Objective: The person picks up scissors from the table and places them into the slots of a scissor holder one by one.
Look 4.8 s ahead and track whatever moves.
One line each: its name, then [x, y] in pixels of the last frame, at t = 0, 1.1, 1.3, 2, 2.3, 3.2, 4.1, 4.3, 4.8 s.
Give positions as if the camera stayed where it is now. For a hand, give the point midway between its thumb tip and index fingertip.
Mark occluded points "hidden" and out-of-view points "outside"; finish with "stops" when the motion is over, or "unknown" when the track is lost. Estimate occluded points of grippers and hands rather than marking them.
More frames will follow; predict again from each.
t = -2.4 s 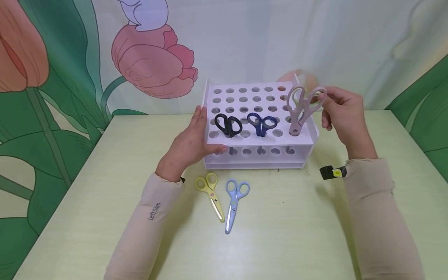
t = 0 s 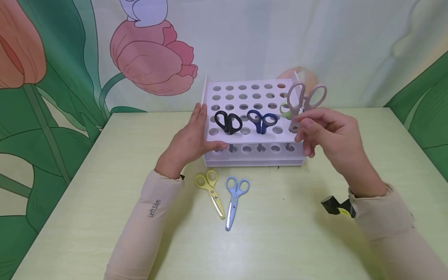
light blue scissors: [234, 199] [234, 199] [234, 198] [237, 196] [239, 189] [270, 88] [261, 100] [260, 102] [257, 108]
right hand: [292, 126] [241, 178] [240, 182] [246, 178] [248, 170] [283, 83] [267, 97] [266, 100] [263, 109]

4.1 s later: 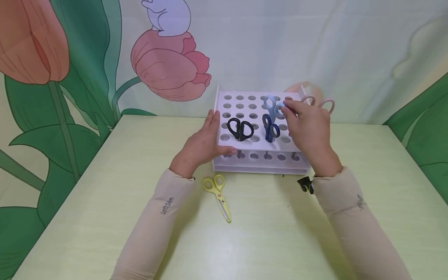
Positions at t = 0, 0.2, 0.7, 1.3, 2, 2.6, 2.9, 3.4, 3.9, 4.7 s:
light blue scissors: [272, 110] [271, 111] [267, 117] stops
left hand: [226, 132] [226, 132] [226, 132] [227, 132] [227, 132] [224, 131] [218, 135] [205, 156] [206, 169] [213, 183]
right hand: [279, 107] [277, 110] [273, 118] [271, 122] [276, 123] [311, 129] [305, 134] [298, 134] stops

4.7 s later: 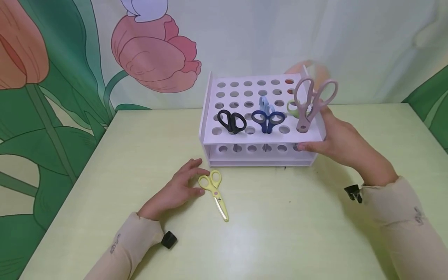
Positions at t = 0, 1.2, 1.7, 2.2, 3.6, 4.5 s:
yellow scissors: [216, 193] [216, 178] [207, 168] [199, 130] [216, 96] [230, 107]
left hand: [209, 179] [207, 169] [200, 154] [190, 121] [206, 87] [223, 103]

